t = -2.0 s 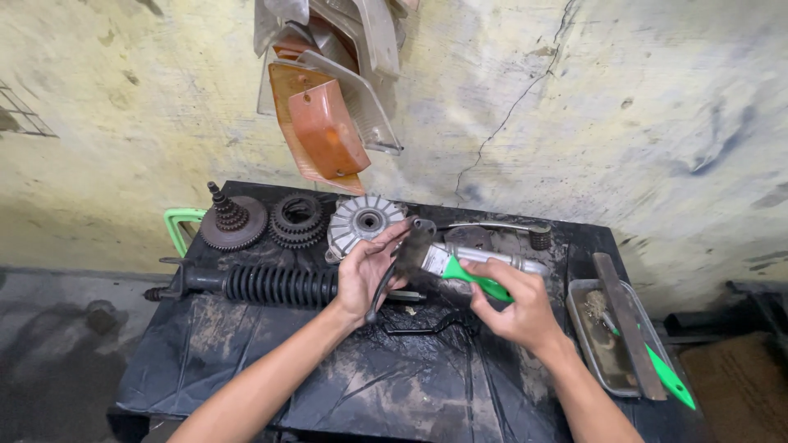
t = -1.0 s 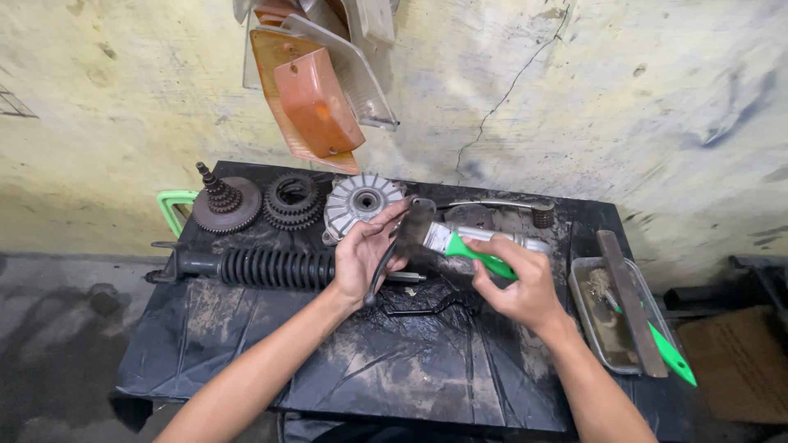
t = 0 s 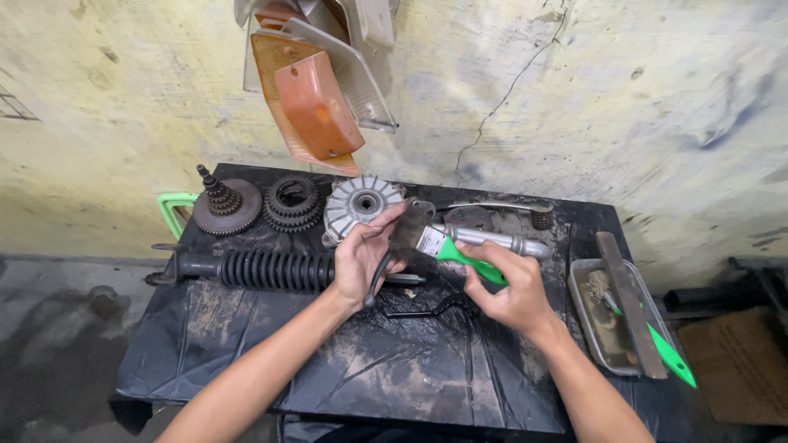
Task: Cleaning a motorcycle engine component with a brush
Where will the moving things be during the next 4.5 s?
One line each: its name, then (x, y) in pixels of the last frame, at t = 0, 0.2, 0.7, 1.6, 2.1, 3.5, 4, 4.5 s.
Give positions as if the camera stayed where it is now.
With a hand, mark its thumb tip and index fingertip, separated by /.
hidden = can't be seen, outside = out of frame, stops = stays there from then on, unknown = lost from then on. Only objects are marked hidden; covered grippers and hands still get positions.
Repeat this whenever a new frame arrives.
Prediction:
green-handled paintbrush: (447, 249) (464, 228) (464, 227) (446, 252) (428, 277) (441, 264) (458, 241) (424, 285)
right hand: (463, 265)/(458, 252) (479, 251)/(475, 237) (478, 251)/(475, 237) (460, 269)/(454, 255) (445, 289)/(436, 277) (459, 279)/(452, 267) (478, 266)/(475, 250) (442, 298)/(432, 286)

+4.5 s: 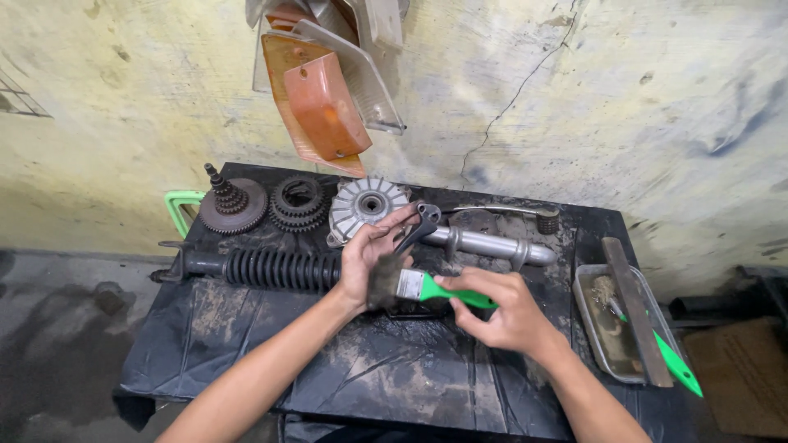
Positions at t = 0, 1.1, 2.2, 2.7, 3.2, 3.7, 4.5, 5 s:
green-handled paintbrush: (428, 287) (431, 289) (453, 247) (466, 233) (451, 249) (466, 229) (441, 266) (453, 245)
left hand: (381, 231)/(418, 205) (379, 231)/(416, 205) (396, 241)/(414, 204) (395, 241)/(411, 202) (393, 240)/(411, 203) (395, 243)/(415, 202) (395, 233)/(411, 203) (398, 229)/(410, 202)
right hand: (446, 299)/(436, 287) (450, 298)/(441, 286) (468, 267)/(462, 253) (482, 257)/(479, 243) (465, 268)/(462, 252) (478, 255)/(476, 238) (456, 280)/(450, 266) (469, 267)/(464, 252)

